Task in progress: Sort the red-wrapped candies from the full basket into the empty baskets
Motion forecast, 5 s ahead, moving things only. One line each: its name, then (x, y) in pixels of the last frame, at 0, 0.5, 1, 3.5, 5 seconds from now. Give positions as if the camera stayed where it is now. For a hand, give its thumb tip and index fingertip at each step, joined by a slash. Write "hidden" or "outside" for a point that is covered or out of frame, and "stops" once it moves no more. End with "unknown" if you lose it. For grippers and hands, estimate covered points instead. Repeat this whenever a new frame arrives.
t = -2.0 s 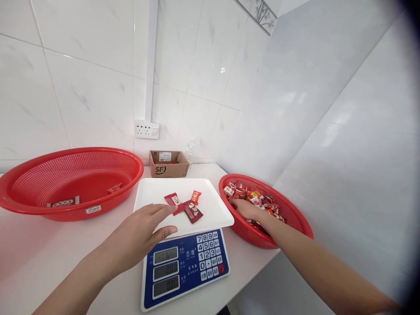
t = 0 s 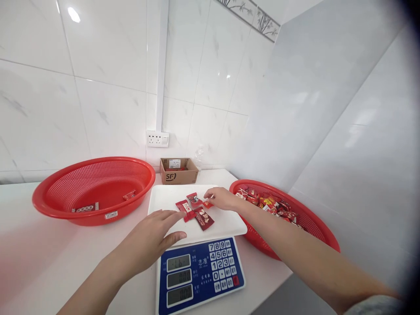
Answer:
red candy with white label: (185, 209) (185, 209) (185, 209) (185, 209) (116, 181)
left hand: (184, 232)/(187, 217) (184, 233)/(187, 217) (184, 233)/(187, 217) (231, 294)/(246, 283) (123, 178)/(116, 180)
right hand: (209, 199)/(204, 199) (208, 203)/(204, 204) (200, 206)/(190, 199) unknown

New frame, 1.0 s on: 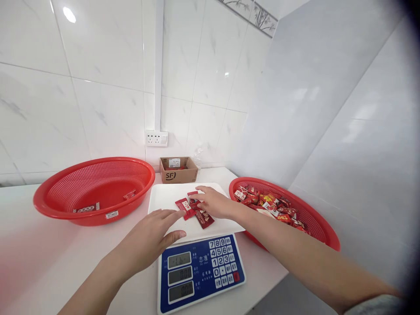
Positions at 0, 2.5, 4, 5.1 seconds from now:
red candy with white label: (184, 207) (184, 207) (116, 181) hidden
left hand: (184, 231)/(187, 215) (229, 289)/(244, 278) (122, 178)/(116, 180) (219, 211)/(210, 209)

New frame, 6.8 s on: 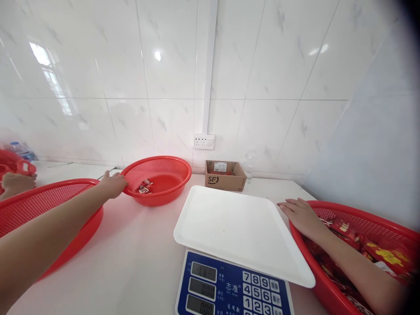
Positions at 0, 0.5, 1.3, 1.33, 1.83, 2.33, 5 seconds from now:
red plastic basket: (156, 180) (147, 185) (142, 202) (142, 202) (142, 202) (142, 202) (130, 177)
red candy with black and white print: hidden hidden hidden hidden (161, 174) (221, 213) (222, 212)
left hand: (133, 188)/(134, 183) (120, 186)/(119, 183) (142, 207)/(143, 205) (143, 208)/(143, 205) (167, 181)/(167, 179) (211, 214)/(221, 203) (98, 194)/(118, 184)

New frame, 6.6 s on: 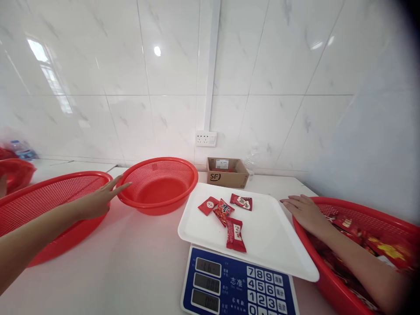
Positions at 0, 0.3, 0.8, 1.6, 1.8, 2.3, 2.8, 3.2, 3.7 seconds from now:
red candy with white label: (236, 234) (236, 234) (236, 234) (236, 234) (236, 234) (236, 234) (194, 193) (214, 218) (222, 217)
red candy with black and white print: (224, 208) (224, 208) (224, 208) (224, 208) (224, 208) (240, 215) hidden hidden hidden
square red packet with round logo: (209, 206) (209, 206) (196, 192) (176, 173) (172, 178) (161, 190) stops
left hand: (109, 202)/(130, 182) (173, 210)/(182, 196) (227, 224)/(233, 207) (189, 174)/(181, 167) (187, 175)/(178, 165) (244, 216)/(243, 208) (196, 180)/(194, 179) (192, 178)/(193, 181) (224, 222)/(230, 214)

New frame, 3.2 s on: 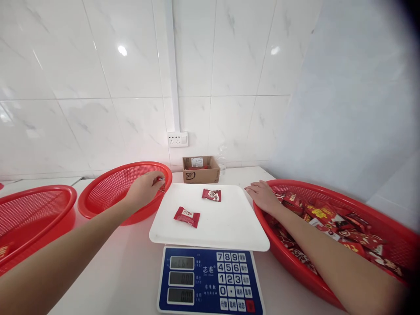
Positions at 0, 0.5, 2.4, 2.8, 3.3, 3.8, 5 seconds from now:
left hand: (163, 181)/(165, 183) (196, 218)/(201, 209) (163, 186)/(165, 171) (172, 199)/(173, 191) (168, 202)/(171, 195) (173, 207)/(175, 199) (180, 224)/(189, 227)
right hand: (249, 189)/(243, 192) (249, 188)/(243, 192) (272, 218)/(266, 214) (297, 257)/(278, 237) (291, 241)/(283, 235) (307, 219)/(307, 210) (211, 220)/(203, 201)

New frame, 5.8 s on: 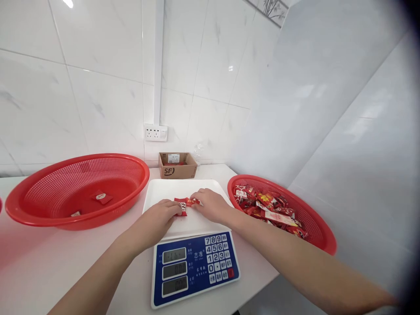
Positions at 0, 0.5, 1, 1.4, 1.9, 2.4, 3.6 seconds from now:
bunch of red candy packets: hidden hidden hidden hidden (237, 200) (192, 206) (188, 213)
left hand: (175, 214)/(186, 217) (174, 206)/(180, 202) (177, 209)/(182, 202) (178, 210)/(182, 203) (193, 219)/(197, 212) (188, 206)/(190, 214) (178, 215)/(186, 212)
right hand: (193, 203)/(190, 200) (252, 214)/(248, 217) unknown

